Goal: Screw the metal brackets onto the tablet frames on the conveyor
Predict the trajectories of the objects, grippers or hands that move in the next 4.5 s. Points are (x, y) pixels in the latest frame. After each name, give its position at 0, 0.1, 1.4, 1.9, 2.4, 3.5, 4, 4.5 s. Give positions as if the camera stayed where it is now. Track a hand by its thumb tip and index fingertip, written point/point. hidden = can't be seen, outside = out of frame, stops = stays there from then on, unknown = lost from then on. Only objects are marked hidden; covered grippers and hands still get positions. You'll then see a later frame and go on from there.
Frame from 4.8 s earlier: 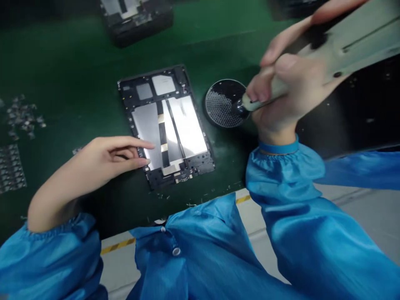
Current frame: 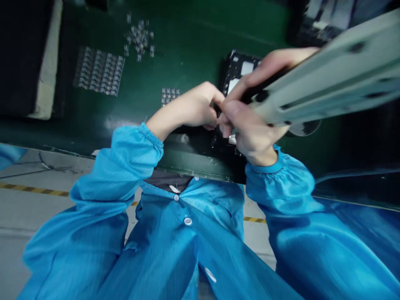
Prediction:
pale green electric screwdriver: (325, 79) (334, 56) outside hidden hidden outside hidden hidden
black and silver tablet frame: hidden hidden (248, 60) (246, 109) stops
small metal bracket: hidden hidden hidden hidden hidden (215, 113) (219, 119) (217, 121)
right hand: (225, 98)/(235, 82) (242, 94)/(261, 49) (374, 77)/outside unknown

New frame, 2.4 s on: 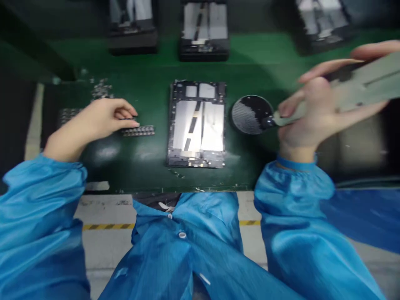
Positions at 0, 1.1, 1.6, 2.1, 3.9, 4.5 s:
pale green electric screwdriver: hidden (326, 91) hidden hidden (206, 54) (354, 69)
small metal bracket: hidden (172, 135) (177, 139) (180, 140) (175, 142) (176, 141)
left hand: (148, 125)/(135, 118) (175, 136)/(171, 128) (178, 142)/(180, 138) (180, 143)/(178, 127) (176, 142)/(169, 131) (181, 143)/(175, 136)

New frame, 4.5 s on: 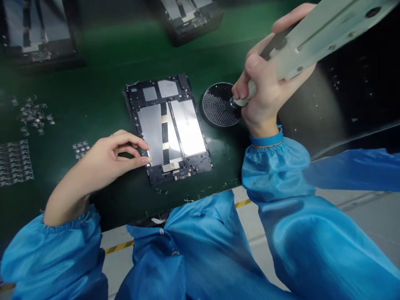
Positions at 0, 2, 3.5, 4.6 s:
pale green electric screwdriver: (312, 42) (113, 140) (304, 61) (300, 57)
black and silver tablet frame: (168, 130) (168, 130) outside hidden
right hand: (260, 56)/(273, 35) (86, 189)/(82, 120) (250, 64)/(278, 40) (247, 60)/(268, 41)

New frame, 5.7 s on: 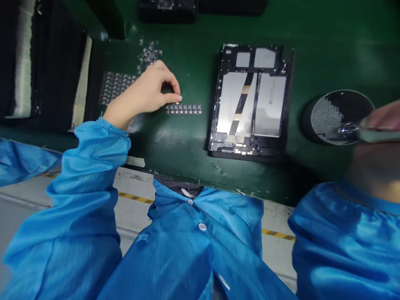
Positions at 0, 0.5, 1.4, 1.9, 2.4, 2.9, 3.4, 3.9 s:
pale green electric screwdriver: hidden hidden (270, 68) (264, 65) outside outside outside (325, 73)
small metal bracket: (178, 102) (219, 121) (221, 123) (220, 123) (215, 122) (217, 118) (217, 119) (217, 122)
left hand: (181, 101)/(178, 97) (223, 123)/(221, 120) (220, 127)/(215, 109) (220, 127)/(215, 111) (217, 126)/(211, 109) (222, 128)/(218, 110) (221, 126)/(215, 113) (216, 122)/(223, 115)

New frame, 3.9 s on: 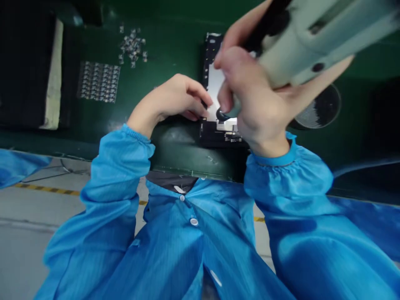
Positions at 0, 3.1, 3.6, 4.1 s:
pale green electric screwdriver: (306, 46) hidden hidden outside
black and silver tablet frame: (228, 90) outside outside outside
left hand: (205, 113)/(212, 106) (105, 7)/outside outside (199, 32)/outside

